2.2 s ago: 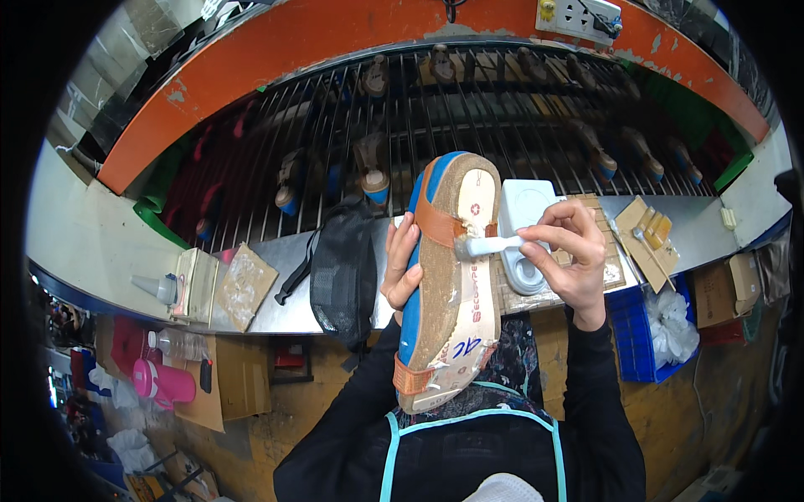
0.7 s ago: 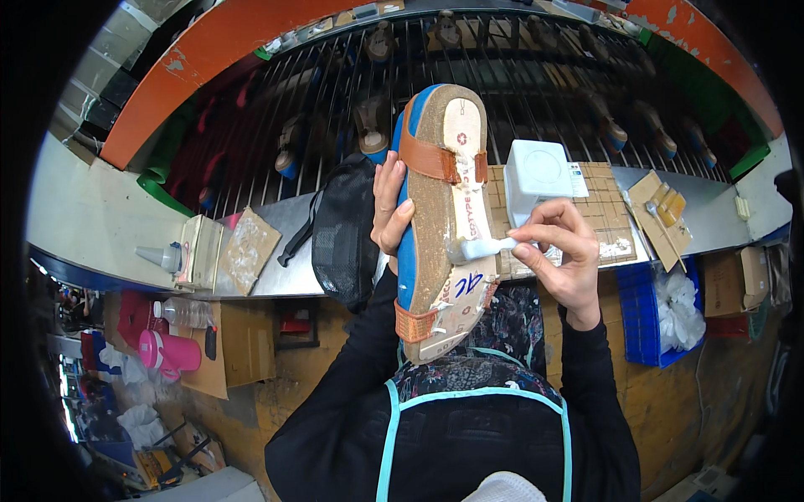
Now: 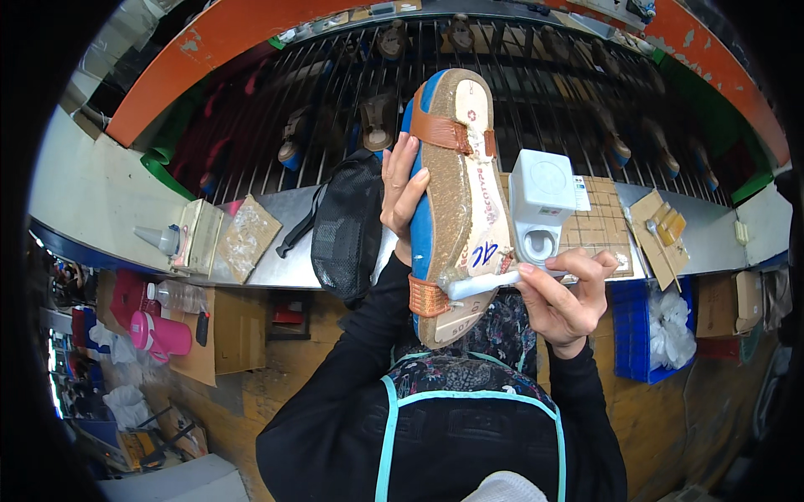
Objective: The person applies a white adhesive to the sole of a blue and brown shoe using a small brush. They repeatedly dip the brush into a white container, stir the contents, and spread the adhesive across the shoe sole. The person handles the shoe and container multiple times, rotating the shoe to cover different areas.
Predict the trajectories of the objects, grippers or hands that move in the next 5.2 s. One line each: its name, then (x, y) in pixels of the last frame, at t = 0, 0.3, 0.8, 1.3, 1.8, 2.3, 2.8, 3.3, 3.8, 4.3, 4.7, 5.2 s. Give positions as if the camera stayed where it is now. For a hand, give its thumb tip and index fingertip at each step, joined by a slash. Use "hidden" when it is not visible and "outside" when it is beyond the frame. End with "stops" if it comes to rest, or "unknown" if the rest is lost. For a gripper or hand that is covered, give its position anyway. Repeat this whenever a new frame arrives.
left hand: (463, 198)/(429, 172) (469, 204)/(431, 172) (461, 204)/(428, 171) (441, 197)/(419, 173) (459, 197)/(423, 162) (455, 193)/(413, 157) (457, 196)/(414, 159) (461, 200)/(429, 155) (447, 204)/(437, 156) (442, 207)/(446, 165) (437, 190)/(446, 156) (460, 208)/(436, 177)
right hand: (510, 283)/(519, 269) (538, 232)/(543, 218) (510, 280)/(515, 266) (507, 267)/(511, 254) (510, 270)/(514, 253) (510, 274)/(514, 261) (488, 306)/(498, 291) (495, 283)/(500, 267) (517, 283)/(530, 267) (490, 302)/(500, 290) (509, 292)/(528, 275) (511, 267)/(519, 253)

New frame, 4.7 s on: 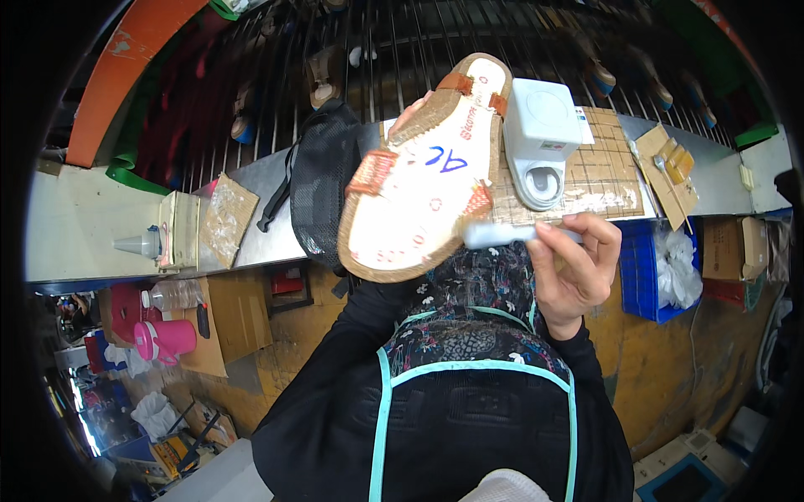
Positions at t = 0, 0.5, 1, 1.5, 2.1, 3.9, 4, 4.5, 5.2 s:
left hand: (419, 132)/(426, 92) (450, 150)/(416, 117) (464, 164)/(457, 137) (470, 172)/(465, 148) (473, 179)/(450, 136) (424, 170)/(462, 169) (432, 186)/(471, 170) (437, 214)/(446, 176) (430, 178)/(463, 167)
right hand: (516, 244)/(539, 224) (516, 213)/(524, 197) (579, 202)/(547, 200) (556, 176)/(521, 170) (610, 176)/(571, 158) (564, 194)/(573, 182) (537, 198)/(545, 179) (507, 174)/(513, 158) (528, 166)/(530, 150)

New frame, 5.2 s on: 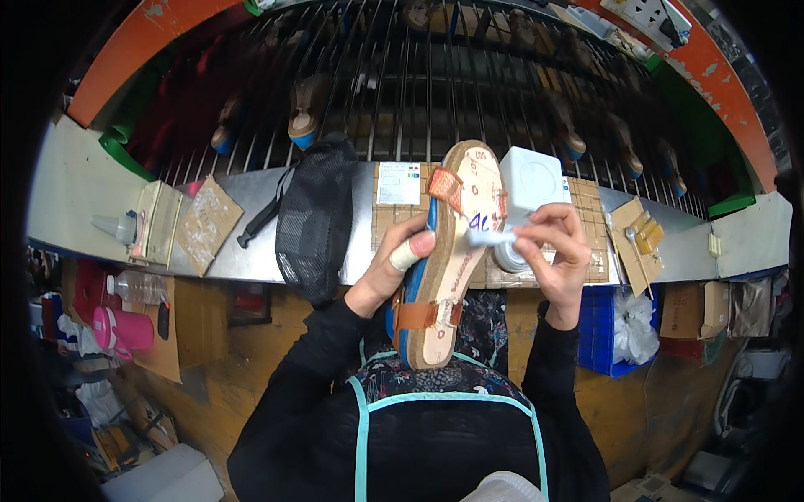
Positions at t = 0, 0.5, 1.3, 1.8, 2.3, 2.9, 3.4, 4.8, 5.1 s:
left hand: (426, 235)/(451, 224) (426, 225)/(450, 224) (431, 238)/(430, 213) (419, 224)/(440, 220) (418, 196)/(450, 195) (410, 171)/(443, 172) (409, 180)/(440, 176) (413, 163)/(451, 160) (414, 164)/(455, 164)
right hand: (514, 234)/(519, 221) (498, 234)/(505, 221) (499, 231)/(509, 219) (492, 248)/(501, 235) (491, 261)/(501, 248) (487, 282)/(496, 272) (498, 259)/(503, 248) (481, 309)/(489, 298) (487, 301)/(497, 289)

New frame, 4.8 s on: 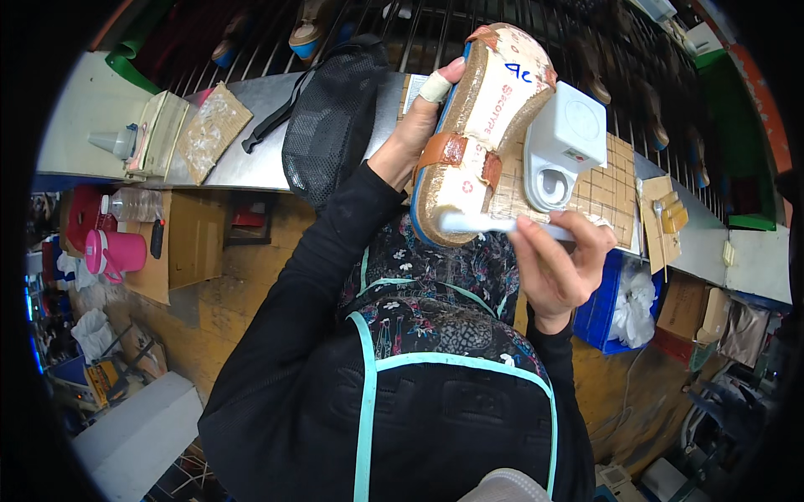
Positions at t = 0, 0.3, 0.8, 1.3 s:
left hand: (454, 65)/(494, 76) (455, 68)/(496, 81) (444, 79)/(505, 97) (445, 99)/(487, 111)

